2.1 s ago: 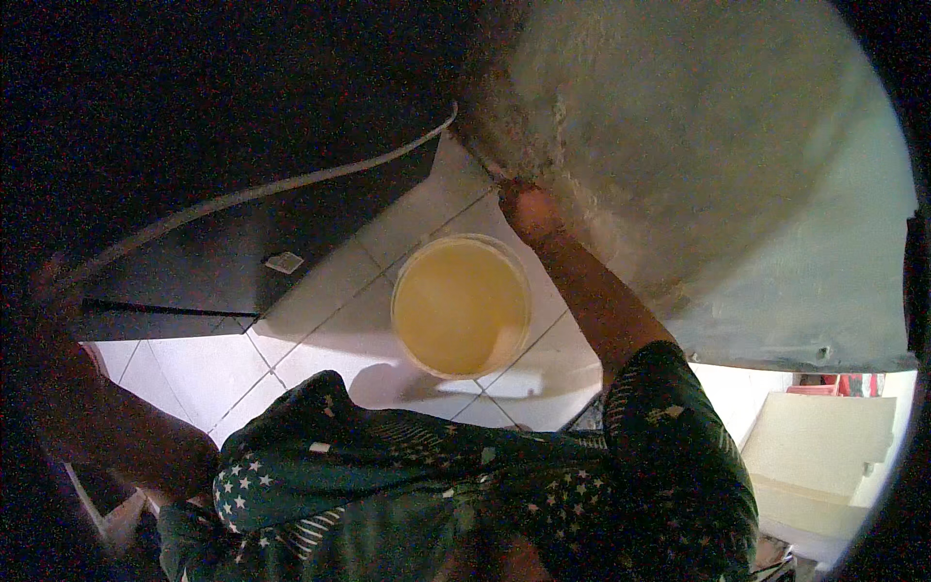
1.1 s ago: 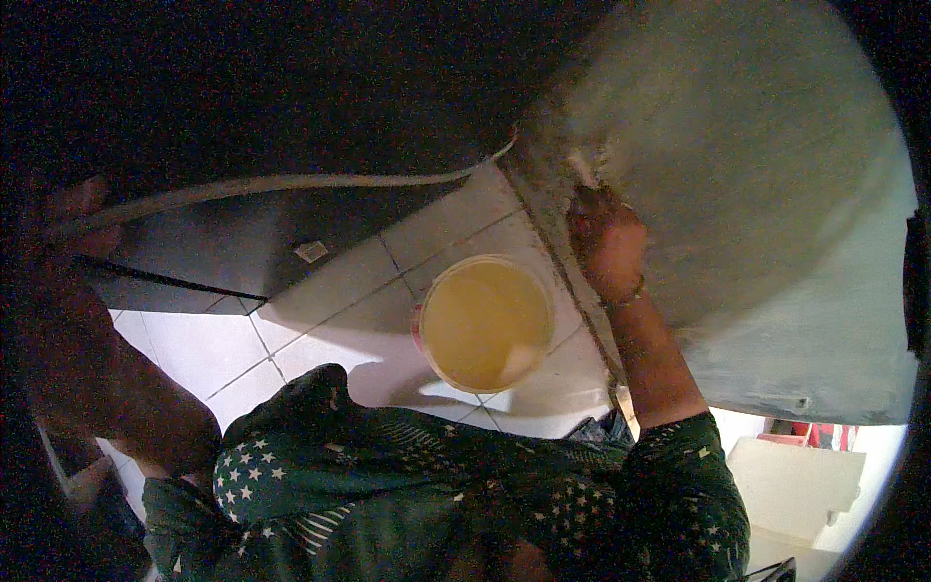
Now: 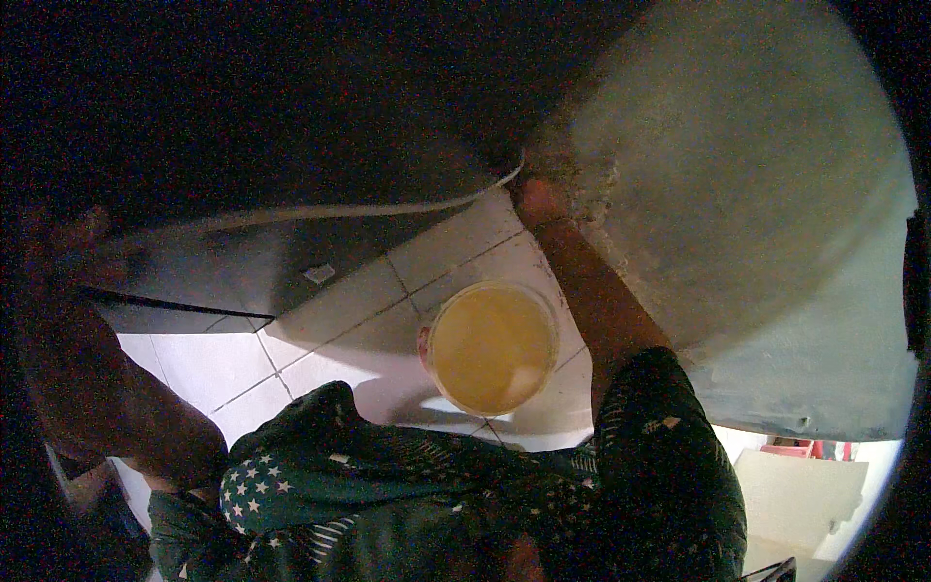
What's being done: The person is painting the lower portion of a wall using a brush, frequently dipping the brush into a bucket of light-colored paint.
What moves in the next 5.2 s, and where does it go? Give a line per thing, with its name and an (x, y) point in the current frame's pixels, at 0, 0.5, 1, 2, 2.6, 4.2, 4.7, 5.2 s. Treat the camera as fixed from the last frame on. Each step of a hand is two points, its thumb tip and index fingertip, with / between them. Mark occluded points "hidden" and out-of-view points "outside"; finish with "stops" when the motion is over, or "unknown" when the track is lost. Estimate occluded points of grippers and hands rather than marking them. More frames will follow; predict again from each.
paintbrush with red-tipped handle: (532, 178) (576, 182) (514, 221) (600, 174) (626, 252) (509, 408) (645, 392) (621, 384)
white electrical cable: (298, 212) (294, 216) (284, 208) (292, 233) (306, 230) (376, 288) (391, 273) (394, 295)
right hand: (511, 188)/(516, 177) (561, 208)/(566, 198) (518, 244)/(521, 232) (579, 217)/(577, 205) (620, 281)/(619, 258) (517, 448)/(504, 425) (629, 416)/(630, 402) (611, 406)/(614, 394)

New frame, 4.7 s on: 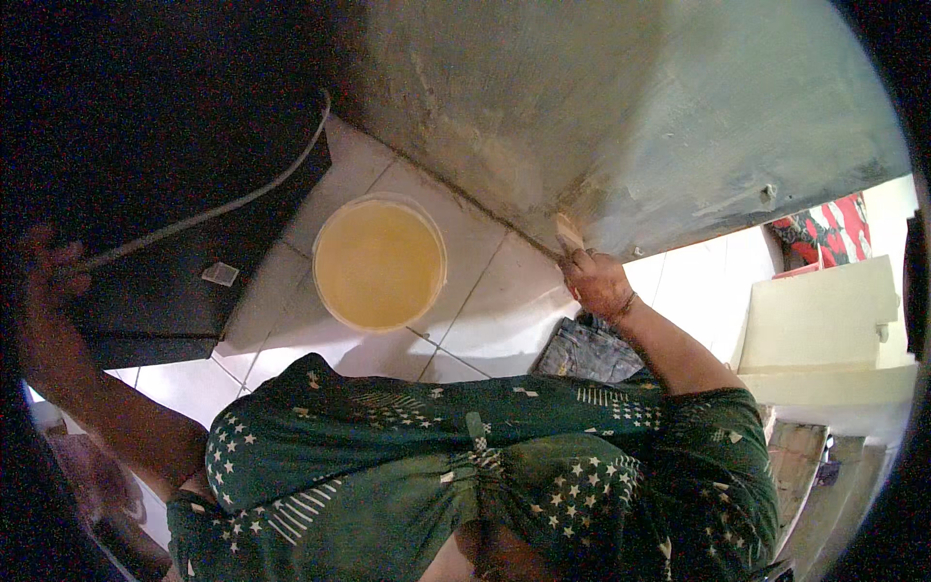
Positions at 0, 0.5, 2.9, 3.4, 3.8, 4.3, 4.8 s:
paintbrush with red-tipped handle: (573, 244) (542, 248) (474, 185) (465, 156) (433, 175) (405, 162) (400, 142)
white electrical cable: (211, 214) (209, 223) (180, 211) (184, 229) (177, 230) (165, 227) (176, 239)
right hand: (570, 275)/(564, 262) (545, 273)/(541, 261) (473, 204)/(470, 197) (466, 177)/(461, 167) (436, 190)/(433, 182) (413, 175)/(411, 167) (399, 154)/(403, 150)

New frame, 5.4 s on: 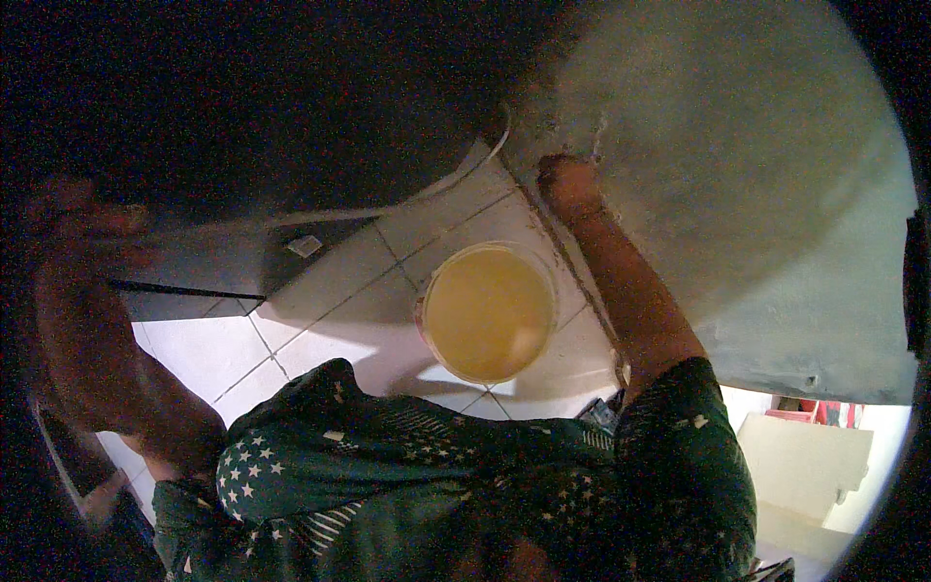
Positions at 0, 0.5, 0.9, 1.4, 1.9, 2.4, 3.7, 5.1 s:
paintbrush with red-tipped handle: (553, 160) (561, 168) (597, 147) (576, 118) (535, 88) (546, 74) (556, 74) (658, 59)
white electrical cable: (298, 218) (278, 221) (267, 219) (260, 218) (262, 200) (279, 188) (251, 205) (254, 199)
left hand: (43, 257)/(47, 189) (35, 277)/(56, 188) unknown
right hand: (551, 174)/(550, 170) (551, 176)/(548, 164) (594, 172)/(584, 162) (569, 136)/(566, 128) (525, 125)/(525, 116) (538, 86)/(542, 74) (548, 92)/(556, 84) (616, 85)/(622, 69)

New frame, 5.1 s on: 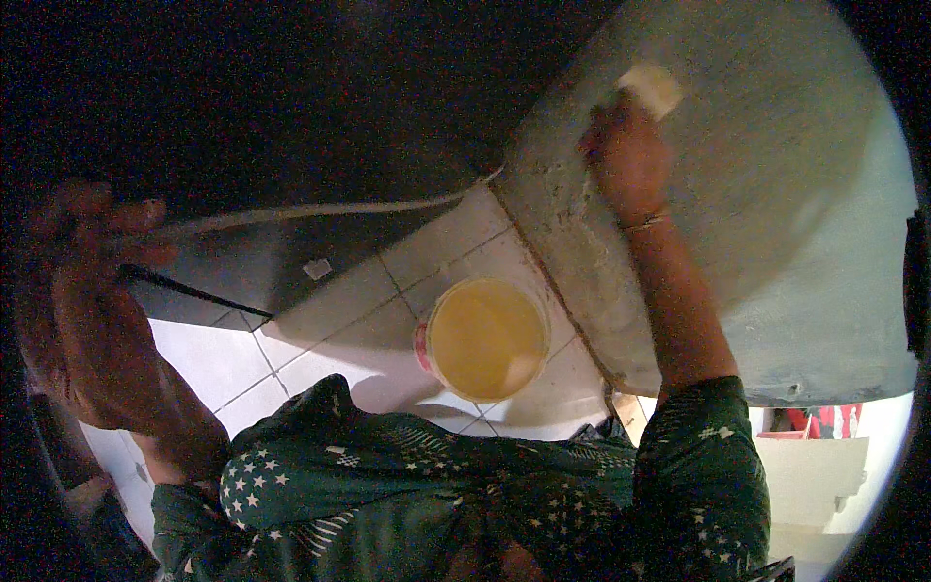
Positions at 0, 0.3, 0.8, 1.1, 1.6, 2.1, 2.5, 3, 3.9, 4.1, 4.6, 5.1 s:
paintbrush with red-tipped handle: (640, 102) (549, 216) (549, 226) (676, 151) (602, 211) (574, 254) (578, 243) (681, 166) (687, 296) (610, 351) (651, 394) (681, 399)
white plastic paint bucket: (487, 339) (487, 339) (487, 339) (487, 339) (487, 339) (487, 339) (487, 339) (487, 339) (487, 339) (487, 339) (487, 339) (472, 328)
white electrical cable: (305, 211) (303, 208) (295, 217) (315, 227) (350, 268) (422, 334) (421, 362) (482, 306) (495, 205) (481, 196) (502, 208) (502, 208)
right hand: (602, 127)/(608, 112) (538, 234)/(542, 229) (548, 247)/(546, 239) (651, 184)/(648, 168) (593, 241)/(588, 222) (566, 276)/(565, 263) (567, 272)/(566, 257) (656, 202)/(655, 176) (659, 333)/(663, 313) (603, 375)/(602, 360) (648, 407)/(649, 398) (681, 423)/(678, 415)

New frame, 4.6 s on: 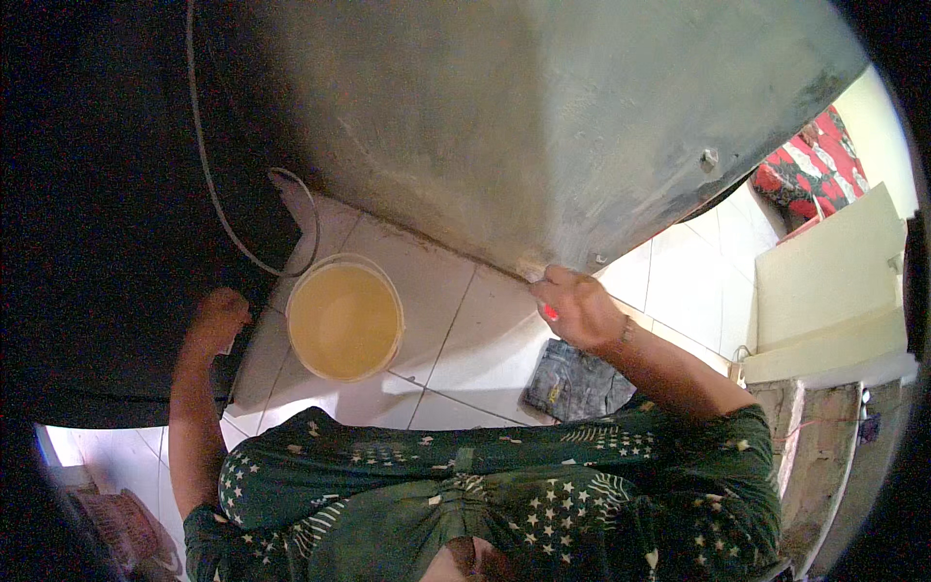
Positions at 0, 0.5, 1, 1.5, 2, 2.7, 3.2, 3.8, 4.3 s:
paintbrush with red-tipped handle: (538, 281) (569, 267) (509, 294) (451, 328) (458, 309) (573, 237) (662, 199) (597, 243) (573, 290)
white plastic paint bucket: (345, 319) (343, 321) (406, 318) (457, 323) stops
left hand: (248, 307)/(242, 312) (269, 309)/(302, 321) (330, 300)/(368, 312) (355, 311)/(390, 332) (322, 303)/(362, 323) (297, 297)/(340, 317) (291, 306)/(333, 327) (339, 307)/(377, 335) (356, 294)/(398, 331)
right hand: (547, 296)/(538, 287) (592, 293)/(577, 286) (538, 324)/(520, 306) (448, 334)/(445, 329) (461, 312)/(459, 306) (618, 226)/(610, 219) (674, 255)/(666, 237) (609, 288)/(600, 271) (591, 303)/(580, 291)

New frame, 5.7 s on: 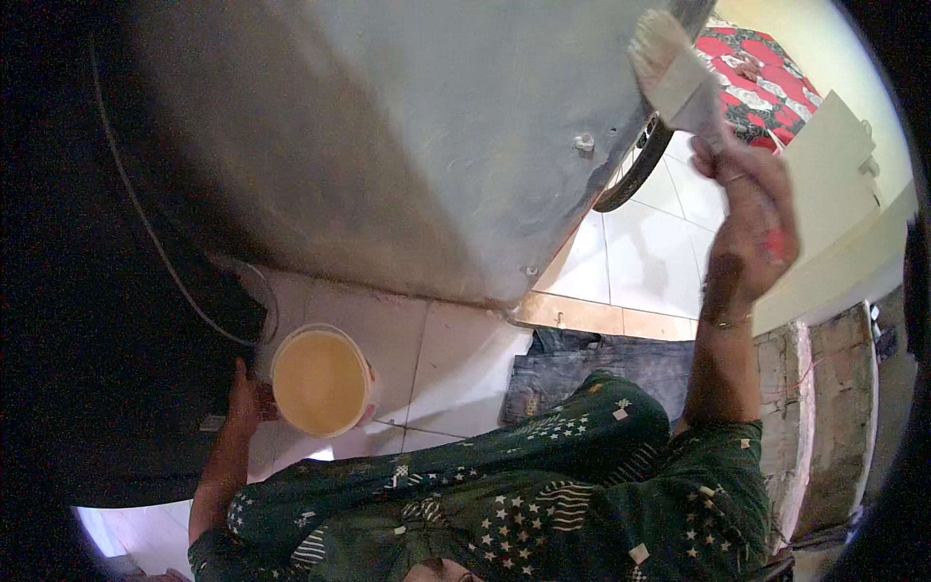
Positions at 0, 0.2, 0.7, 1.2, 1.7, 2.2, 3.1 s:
paintbrush with red-tipped handle: (698, 113) (583, 265) (656, 120) (647, 33) (530, 267) (572, 103) (462, 244)
left hand: (232, 357)/(272, 381) (219, 333)/(246, 364) (222, 227)/(248, 263) (128, 210)/(169, 225) (124, 223)/(159, 238) (127, 221)/(165, 236) (105, 225)/(143, 246)
right hand: (727, 168)/(718, 151) (620, 282)/(615, 282) (678, 176)/(680, 164) (651, 103)/(636, 69) (553, 294)/(533, 275) (562, 187)/(552, 157) (479, 276)/(466, 264)

